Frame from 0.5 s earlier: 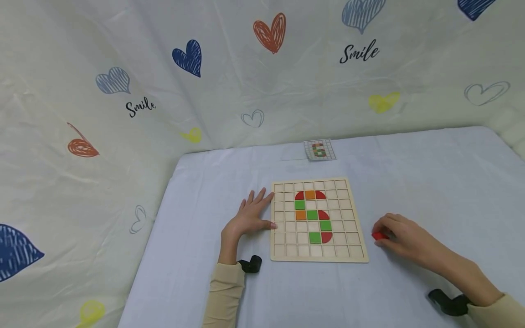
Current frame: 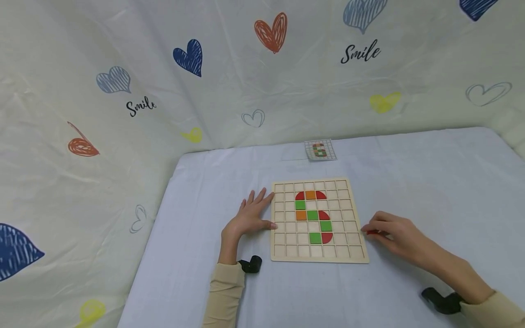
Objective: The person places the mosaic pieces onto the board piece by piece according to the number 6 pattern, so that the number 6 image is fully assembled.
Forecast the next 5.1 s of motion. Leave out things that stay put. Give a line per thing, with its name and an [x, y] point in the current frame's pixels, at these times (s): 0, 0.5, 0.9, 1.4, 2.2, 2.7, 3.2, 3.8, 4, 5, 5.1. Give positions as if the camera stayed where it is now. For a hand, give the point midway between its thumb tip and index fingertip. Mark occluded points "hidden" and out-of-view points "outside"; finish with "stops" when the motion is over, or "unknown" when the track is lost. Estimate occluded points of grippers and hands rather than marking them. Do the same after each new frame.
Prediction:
red quarter-circle mosaic tile: [372, 232] [346, 228] [326, 230] [307, 235] [302, 236] stops
right hand: [373, 236] [351, 233] [330, 233] [311, 234] [304, 240] [306, 240] [313, 239] [342, 233] [354, 230] [395, 229] [397, 230]

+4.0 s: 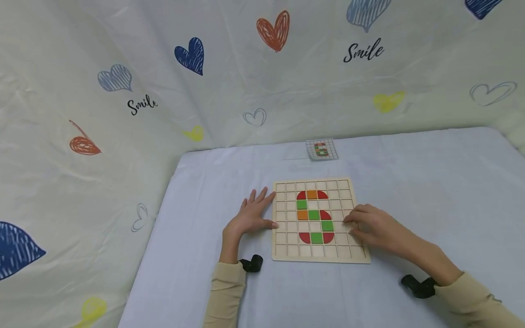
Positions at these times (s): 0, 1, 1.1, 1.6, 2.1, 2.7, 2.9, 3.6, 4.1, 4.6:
green square mosaic tile: [395, 226] [395, 226] [394, 226] [392, 225] [386, 223] [371, 218] [364, 218] [338, 220] [318, 222] hidden
right hand: [356, 230] [397, 229] [399, 230] [397, 229] [391, 226] [381, 221] [374, 221] [348, 223] [326, 226] unknown

